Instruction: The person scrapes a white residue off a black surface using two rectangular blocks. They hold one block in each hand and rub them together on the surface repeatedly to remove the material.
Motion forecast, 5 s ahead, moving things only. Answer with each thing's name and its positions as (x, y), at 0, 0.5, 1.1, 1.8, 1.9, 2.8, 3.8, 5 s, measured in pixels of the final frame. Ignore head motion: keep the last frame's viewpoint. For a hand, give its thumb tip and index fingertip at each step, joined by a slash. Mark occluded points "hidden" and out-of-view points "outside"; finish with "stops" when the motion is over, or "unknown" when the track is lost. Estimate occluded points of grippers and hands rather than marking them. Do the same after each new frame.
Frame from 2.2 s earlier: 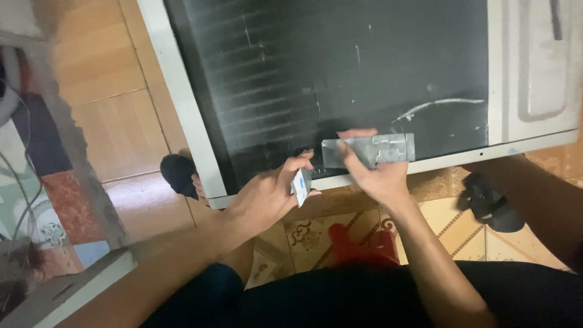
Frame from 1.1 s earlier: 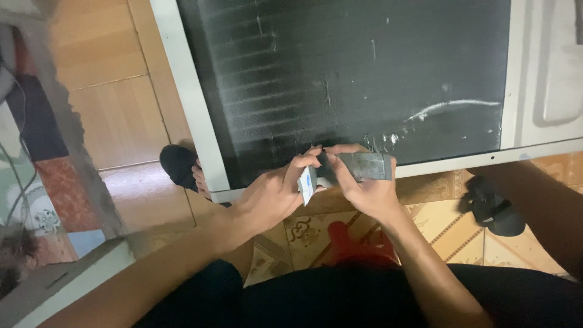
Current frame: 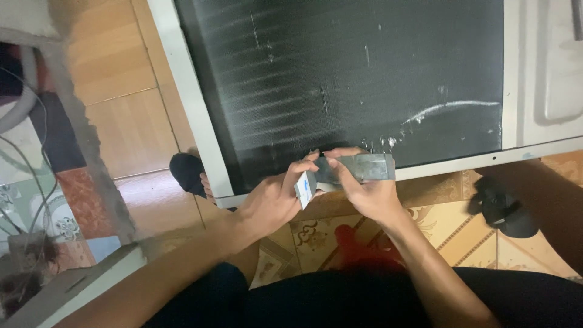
plain gray metal scraper blade: (357, 168) (361, 160) (361, 163) (358, 165) (358, 165) (340, 177) (355, 170) (357, 164)
right hand: (331, 162)/(325, 160) (337, 156)/(336, 152) (336, 156)/(336, 154) (333, 156)/(331, 158) (332, 157)/(331, 159) (327, 170)/(318, 167) (330, 165)/(326, 165) (333, 155)/(332, 152)

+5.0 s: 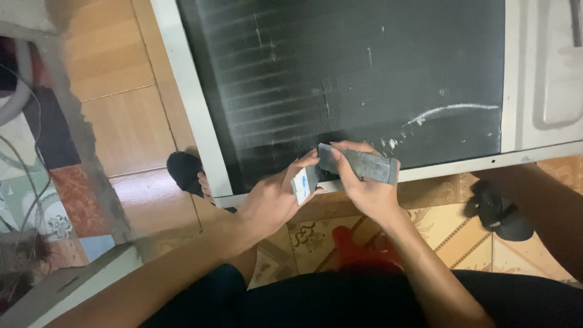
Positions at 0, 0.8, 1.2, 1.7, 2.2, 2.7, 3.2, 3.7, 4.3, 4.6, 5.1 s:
plain gray metal scraper blade: (359, 164) (347, 166) (344, 167) (359, 164) (368, 163) (357, 167) (354, 169) (347, 174) (361, 173) (371, 163) (374, 158)
right hand: (335, 155)/(334, 152) (327, 157)/(318, 156) (327, 158)/(319, 156) (333, 158)/(328, 158) (340, 160)/(337, 157) (335, 155)/(328, 156) (331, 155)/(324, 156) (330, 165)/(318, 164) (336, 164)/(331, 164) (346, 161)/(345, 156) (351, 160)/(350, 144)

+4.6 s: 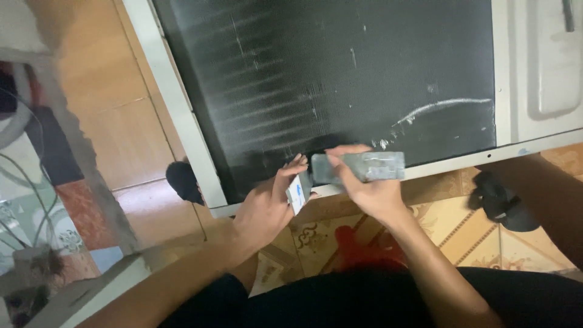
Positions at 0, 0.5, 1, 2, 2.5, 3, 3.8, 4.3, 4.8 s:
plain gray metal scraper blade: (358, 167) (361, 162) (350, 168) (332, 180) (340, 179) (348, 178) (365, 161) (362, 161) (347, 164)
right hand: (333, 165)/(333, 160) (339, 164)/(337, 149) (327, 165)/(323, 148) (321, 181)/(309, 175) (325, 183)/(310, 176) (328, 180)/(320, 172) (341, 164)/(338, 152) (339, 165)/(336, 152) (325, 161)/(321, 148)

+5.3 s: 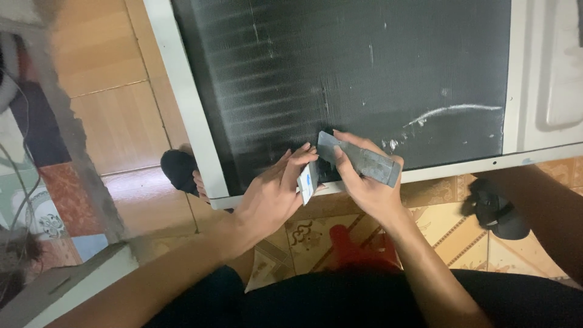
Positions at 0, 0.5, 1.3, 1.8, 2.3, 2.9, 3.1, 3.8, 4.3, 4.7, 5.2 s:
plain gray metal scraper blade: (359, 159) (336, 174) (355, 169) (354, 164) (339, 165) (346, 177) (354, 173) (367, 165) (356, 171) (353, 172) (367, 172)
right hand: (338, 152)/(333, 139) (327, 172)/(317, 168) (335, 161)/(328, 156) (330, 155)/(330, 145) (327, 163)/(319, 155) (328, 174)/(321, 171) (334, 174)/(323, 170) (353, 171)/(341, 167) (340, 167)/(332, 164) (335, 169)/(325, 163) (349, 172)/(340, 159)

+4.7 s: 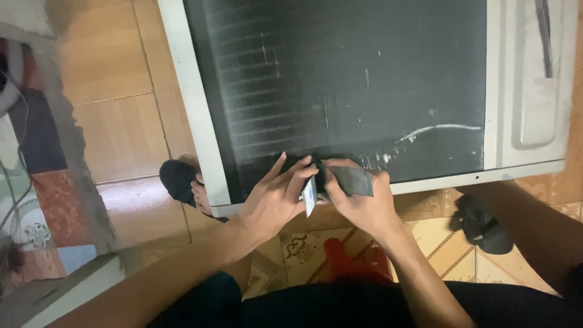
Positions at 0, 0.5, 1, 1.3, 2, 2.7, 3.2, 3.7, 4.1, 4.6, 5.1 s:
metal scraper blade with white label: (311, 192) (310, 190) (299, 185) (300, 194) (309, 142) stops
plain gray metal scraper blade: (349, 179) (365, 179) (414, 160) (411, 161) (433, 125) (412, 116) stops
left hand: (313, 195)/(316, 167) (308, 195)/(317, 164) (317, 193)/(314, 157) (307, 192)/(318, 167) (298, 168)/(290, 128) (302, 169)/(291, 127) (307, 185)/(285, 133) (311, 196)/(281, 120) (300, 164)/(273, 112) (299, 153)/(287, 121) (318, 153)/(317, 121)
right hand: (332, 176)/(323, 170) (346, 179)/(337, 167) (393, 144)/(394, 137) (402, 140)/(402, 139) (382, 145)/(417, 114) (384, 125)/(404, 107) (377, 129)/(397, 111) (360, 132)/(381, 119) (366, 134)/(387, 122) (385, 131)/(393, 113) (380, 133)/(393, 114)

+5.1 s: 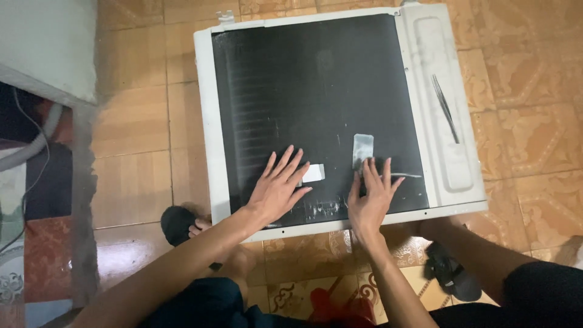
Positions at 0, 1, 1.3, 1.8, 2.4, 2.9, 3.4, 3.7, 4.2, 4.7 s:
metal scraper blade with white label: (302, 175) (309, 172) (289, 153) (204, 199) (256, 202) (331, 214) (317, 239) (324, 247) (309, 207) (312, 255)
plain gray metal scraper blade: (363, 159) (363, 159) (363, 159) (363, 159) (395, 171) (427, 176) (427, 197) (427, 198) (432, 196) (427, 192)
left hand: (309, 188)/(308, 164) (317, 166)/(303, 161) (280, 136)/(274, 135) (216, 252)/(193, 173) (273, 220)/(280, 209) (319, 236)/(326, 219) (332, 246)/(319, 199) (331, 252)/(329, 193) (311, 228)/(328, 177) (283, 216)/(374, 225)
right hand: (355, 174)/(362, 160) (359, 171)/(380, 170) (359, 164)/(380, 163) (359, 152)/(372, 151) (444, 160)/(425, 184) (418, 211)/(400, 194) (408, 218)/(406, 223) (403, 221)/(405, 220) (406, 219)/(405, 217) (405, 215)/(403, 208)

